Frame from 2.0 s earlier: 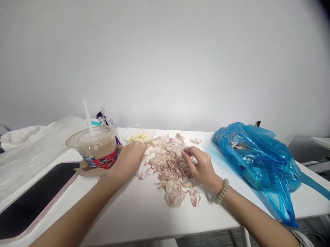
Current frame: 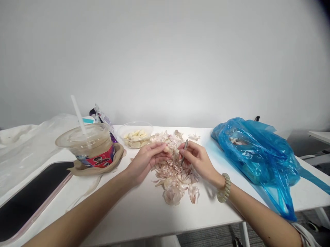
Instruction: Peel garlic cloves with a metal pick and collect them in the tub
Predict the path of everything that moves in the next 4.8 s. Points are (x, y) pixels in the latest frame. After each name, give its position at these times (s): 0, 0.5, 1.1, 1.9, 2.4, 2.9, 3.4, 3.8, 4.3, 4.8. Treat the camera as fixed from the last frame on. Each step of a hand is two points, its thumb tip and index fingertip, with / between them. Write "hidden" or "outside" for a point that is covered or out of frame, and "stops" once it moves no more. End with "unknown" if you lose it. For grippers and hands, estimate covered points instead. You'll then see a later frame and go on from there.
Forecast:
garlic clove: (167, 150) (170, 152) (175, 156) (170, 150) (169, 149) (169, 149) (168, 149) (170, 150) stops
thin metal pick: (184, 152) (184, 152) (192, 154) (192, 149) (188, 145) (188, 150) (189, 151) (190, 150) (188, 152) (188, 155)
left hand: (167, 148)/(168, 147) (174, 157)/(178, 158) (174, 154)/(179, 162) (170, 150)/(172, 152) (169, 150)/(168, 149) (169, 150)/(168, 148) (171, 153)/(170, 150) (171, 153)/(171, 149) (172, 154)/(172, 144) (173, 153)/(174, 146)
right hand: (180, 150)/(179, 151) (174, 160)/(170, 156) (175, 158)/(176, 158) (180, 149)/(180, 148) (185, 146)/(183, 143) (182, 152)/(180, 149) (183, 153)/(180, 151) (186, 151)/(182, 148) (184, 154)/(181, 148) (184, 156)/(179, 152)

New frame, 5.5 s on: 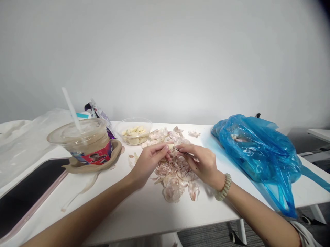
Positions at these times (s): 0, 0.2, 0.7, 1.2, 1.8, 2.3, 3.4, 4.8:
thin metal pick: (188, 154) (187, 154) (186, 156) (186, 156) (187, 152) (186, 154) (189, 147) (189, 147)
left hand: (169, 147)/(173, 154) (169, 148)/(173, 155) (169, 147)/(172, 155) (170, 148)/(173, 148) (170, 149)/(173, 148) (170, 148)/(172, 151) (168, 148)/(169, 142) (169, 147)/(172, 143)
right hand: (185, 154)/(179, 153) (185, 155)/(179, 156) (185, 156)/(179, 159) (187, 156)/(179, 159) (182, 154)/(182, 154) (179, 156)/(179, 156) (185, 147)/(186, 147) (184, 150)/(184, 147)

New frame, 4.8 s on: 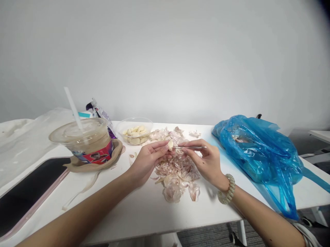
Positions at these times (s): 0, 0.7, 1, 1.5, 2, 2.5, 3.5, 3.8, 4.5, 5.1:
left hand: (169, 147)/(172, 143) (170, 149)/(172, 143) (170, 149)/(171, 144) (170, 149)/(171, 143) (169, 148)/(171, 143) (171, 148)/(172, 146) (173, 152)/(175, 148) (173, 152)/(176, 148) (173, 152)/(175, 152) (173, 153)/(174, 152)

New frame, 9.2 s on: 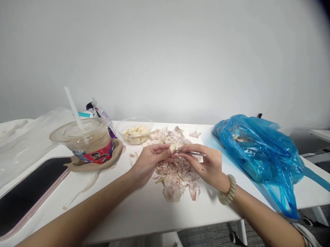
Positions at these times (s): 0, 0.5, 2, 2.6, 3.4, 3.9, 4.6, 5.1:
thin metal pick: (190, 153) (189, 156) (188, 156) (188, 159) (190, 162) (190, 160) stops
right hand: (183, 157)/(182, 152) (183, 159)/(181, 156) (183, 159)/(183, 157) (183, 161)/(182, 160) (186, 162)/(181, 164) (188, 159)/(183, 160) (186, 159)/(182, 157) (184, 160)/(183, 157)

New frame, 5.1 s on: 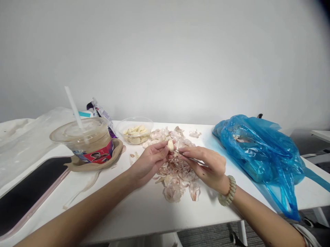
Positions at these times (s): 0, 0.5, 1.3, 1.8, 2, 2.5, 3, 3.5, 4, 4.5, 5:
thin metal pick: (191, 158) (192, 159) (193, 157) (192, 157) (192, 157) (189, 157) (191, 155) (193, 156) (192, 157) (194, 150) (190, 150)
right hand: (184, 160)/(183, 157) (186, 159)/(183, 158) (187, 158)/(185, 158) (187, 158)/(186, 157) (187, 159)/(185, 158) (185, 160)/(183, 159) (187, 156)/(185, 155) (187, 158)/(185, 155) (189, 157)/(186, 158) (188, 153)/(188, 152) (185, 152)/(183, 149)

